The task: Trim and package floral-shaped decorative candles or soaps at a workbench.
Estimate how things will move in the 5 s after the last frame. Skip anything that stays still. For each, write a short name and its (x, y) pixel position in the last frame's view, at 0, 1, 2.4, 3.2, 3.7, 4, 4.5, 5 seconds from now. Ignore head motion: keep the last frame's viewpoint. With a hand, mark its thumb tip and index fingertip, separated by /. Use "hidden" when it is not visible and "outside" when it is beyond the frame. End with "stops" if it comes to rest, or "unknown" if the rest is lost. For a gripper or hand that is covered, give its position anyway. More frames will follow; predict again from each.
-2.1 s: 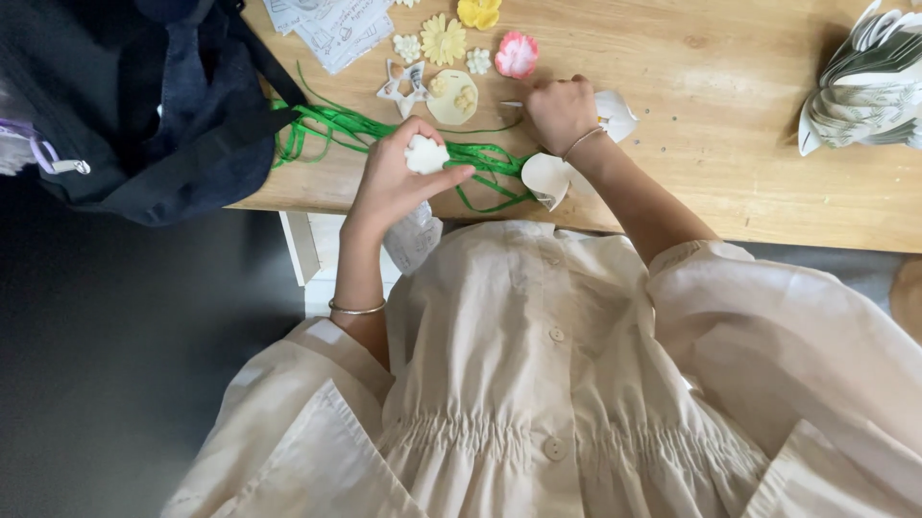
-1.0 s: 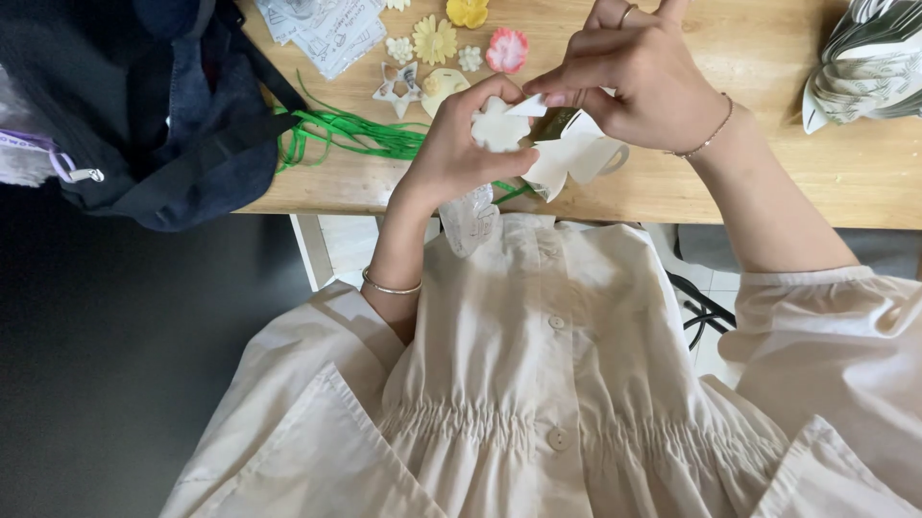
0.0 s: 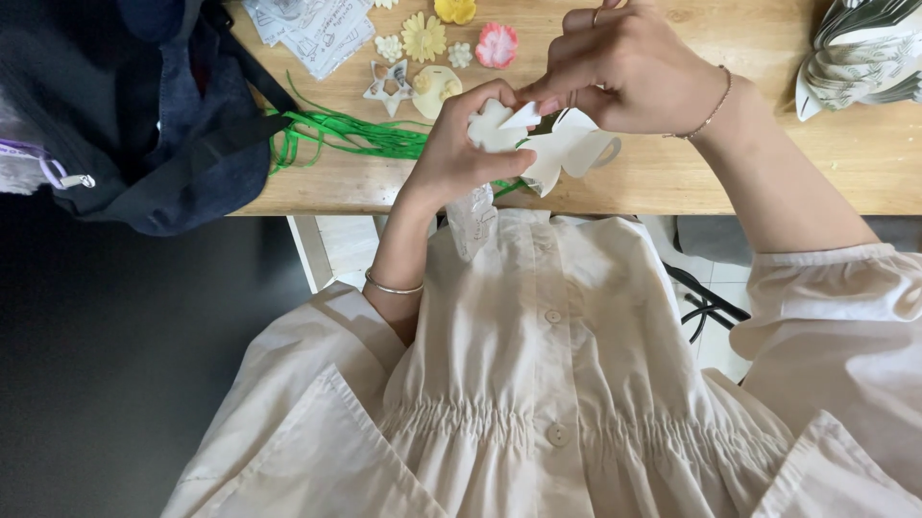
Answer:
white flower-shaped soap: (496, 128) (495, 123) (491, 104) (488, 96) (487, 93) stops
yellow sculpting tool with white tips: (588, 72) (587, 69) (597, 42) (602, 38) (615, 39) (614, 48) (619, 40) (606, 42)
clear printed plastic wrapper: (471, 222) (473, 215) (487, 200) (494, 195) (499, 191) (501, 189) (505, 186) (489, 185)
left hand: (534, 156)/(517, 122) (529, 150)/(516, 115) (531, 123)/(518, 87) (528, 110)/(509, 81) (527, 101)/(506, 75) (530, 99)/(510, 76) (532, 96)/(510, 68) (525, 102)/(510, 75)
right hand: (577, 106)/(537, 115) (557, 97)/(530, 106) (562, 85)/(526, 75) (561, 81)/(526, 65) (571, 76)/(534, 58) (573, 81)/(531, 71) (568, 76)/(533, 66) (568, 79)/(531, 79)

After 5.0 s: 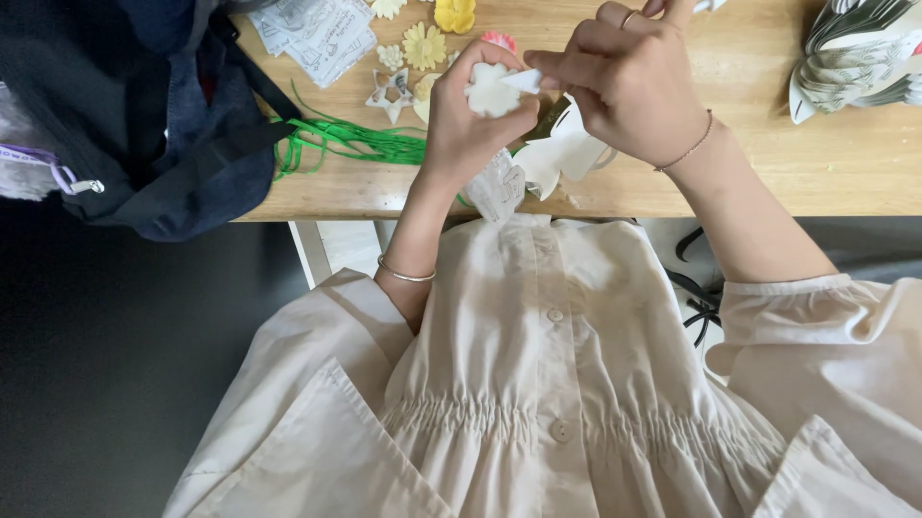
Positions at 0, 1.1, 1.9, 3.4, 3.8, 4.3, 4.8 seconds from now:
white flower-shaped soap: (491, 91) (470, 129) (503, 95) (505, 101) (517, 100) (528, 97) (529, 95)
yellow sculpting tool with white tips: (611, 43) (562, 94) (623, 70) (638, 85) (653, 75) (657, 80) (656, 91)
clear printed plastic wrapper: (494, 186) (469, 213) (484, 194) (480, 210) (478, 214) (483, 215) (490, 211)
left hand: (530, 104)/(515, 76) (496, 144)/(457, 119) (532, 116)/(507, 72) (534, 119)/(494, 69) (551, 135)/(540, 73) (561, 126)/(537, 77) (569, 121)/(525, 60)
right hand: (573, 81)/(537, 80) (541, 110)/(529, 106) (584, 65)/(587, 58) (590, 87)/(592, 82) (616, 72)/(616, 57) (613, 79)/(614, 63) (596, 89)/(603, 76)

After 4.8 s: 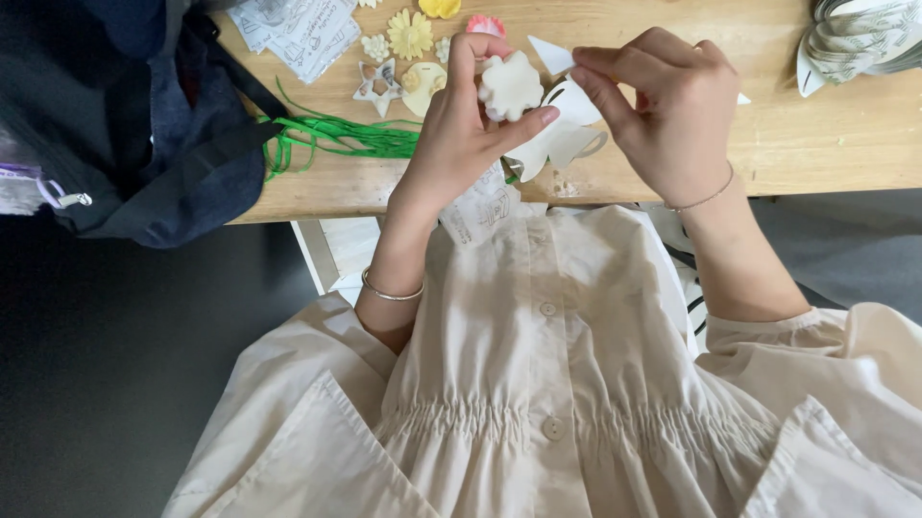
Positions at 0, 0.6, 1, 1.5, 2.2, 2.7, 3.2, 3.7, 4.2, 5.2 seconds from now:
white flower-shaped soap: (510, 86) (510, 87) (519, 87) (517, 89) (517, 97) (523, 95) (529, 95) stops
yellow sculpting tool with white tips: (638, 75) (631, 86) (630, 84) (610, 107) (613, 110) (616, 108) (623, 108) (623, 111) (632, 101) (630, 103)
clear printed plastic wrapper: (477, 207) (483, 207) (493, 203) (490, 194) (488, 186) (490, 178) (496, 175) (496, 174) (495, 168) (494, 165)
left hand: (552, 111)/(503, 51) (552, 111)/(521, 48) (560, 110)/(532, 45) (544, 107)/(516, 45) (537, 115)/(517, 50) (539, 111)/(521, 44) (546, 110)/(527, 43) (547, 117)/(529, 50) (542, 121)/(528, 54) (543, 118)/(530, 46)
right hand: (577, 77)/(583, 62) (575, 79)/(569, 71) (571, 82)/(567, 70) (548, 71)/(541, 58) (542, 81)/(534, 62) (548, 79)/(541, 59) (553, 82)/(544, 59) (551, 88)/(545, 69) (550, 93)/(547, 74) (557, 85)/(551, 63)

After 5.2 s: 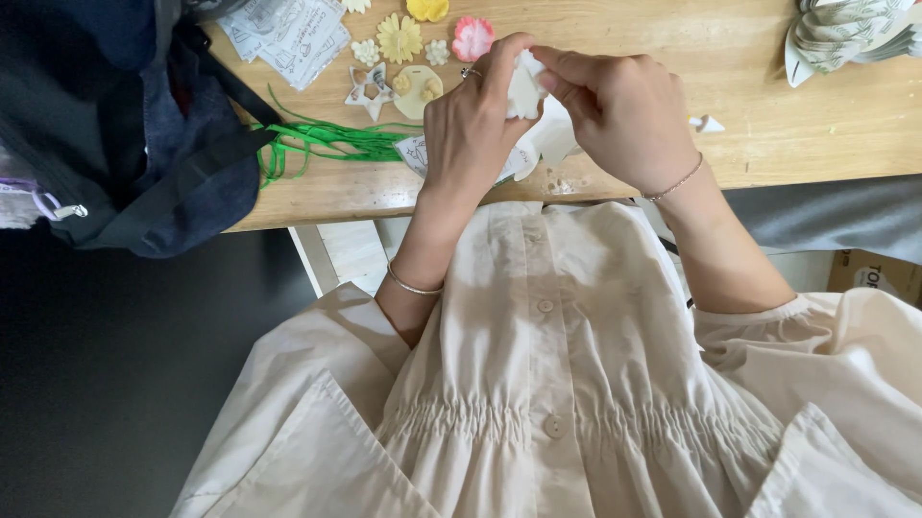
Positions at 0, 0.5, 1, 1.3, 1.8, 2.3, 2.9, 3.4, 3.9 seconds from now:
right hand: (548, 77)/(542, 54) (552, 74)/(541, 50) (550, 83)/(539, 64) (552, 73)/(538, 53) (553, 78)/(543, 56) (559, 83)/(546, 65) (555, 77)/(542, 58) (546, 92)/(531, 62) (535, 101)/(551, 58)

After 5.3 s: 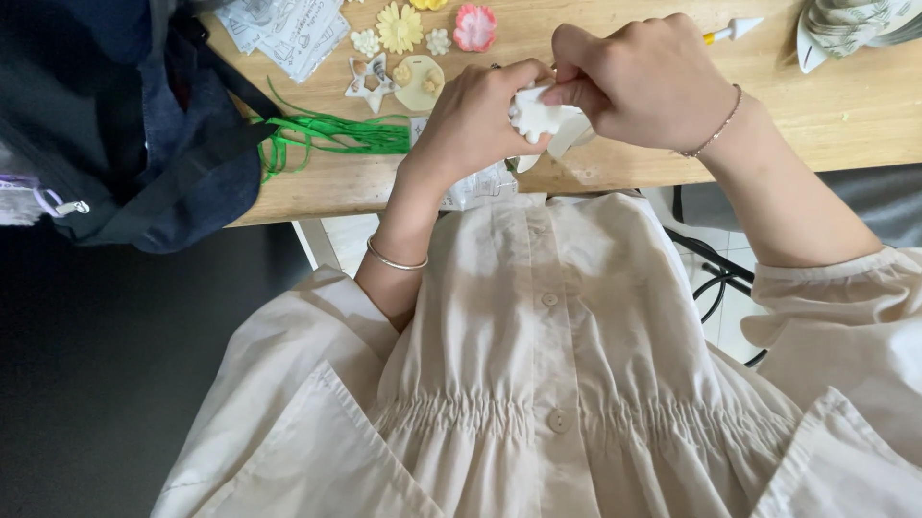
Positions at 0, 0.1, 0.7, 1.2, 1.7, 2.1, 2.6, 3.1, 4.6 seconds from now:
white flower-shaped soap: (534, 115) (538, 114) (545, 117) (544, 118) (546, 126) (553, 142) (551, 133) (552, 130) (531, 85)
yellow sculpting tool with white tips: (641, 60) (643, 55) (647, 54) (639, 53) (633, 57) (631, 62) (633, 58) (634, 56) (633, 42)
left hand: (549, 131)/(544, 84) (550, 134)/(547, 85) (555, 138)/(558, 87) (558, 136)/(553, 102) (553, 149)/(545, 115) (559, 165)/(550, 130) (560, 160)/(554, 125) (562, 157)/(561, 119) (554, 112)/(549, 71)
right hand: (564, 81)/(579, 70) (564, 86)/(581, 71) (569, 93)/(577, 84) (580, 105)/(582, 93) (575, 113)/(575, 95) (580, 123)/(575, 113) (575, 124)/(579, 101) (573, 133)/(585, 111) (558, 86)/(585, 65)

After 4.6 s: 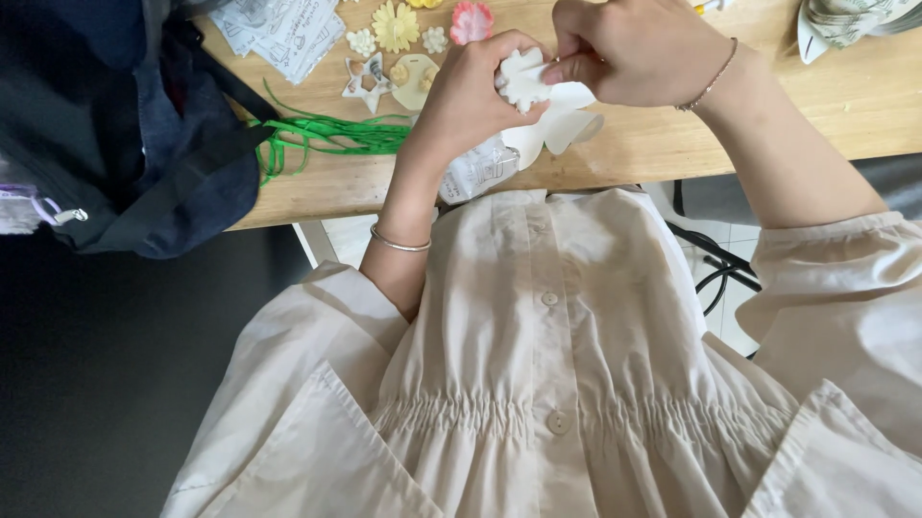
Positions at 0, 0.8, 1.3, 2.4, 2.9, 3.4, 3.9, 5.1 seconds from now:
yellow sculpting tool with white tips: (624, 33) (622, 40) (618, 36) (633, 42) (632, 40) (641, 43) (653, 29) (640, 33)
left hand: (547, 107)/(540, 65) (550, 106)/(536, 60) (549, 111)/(542, 65) (551, 97)/(542, 55) (547, 94)/(537, 49) (549, 92)/(536, 45) (558, 101)/(548, 56) (550, 88)/(540, 42)
right hand: (550, 80)/(576, 57) (560, 93)/(566, 77) (552, 86)/(571, 69) (547, 60)/(576, 54) (546, 55)/(579, 49) (561, 53)/(593, 47) (568, 57)/(604, 48) (555, 68)/(590, 58)

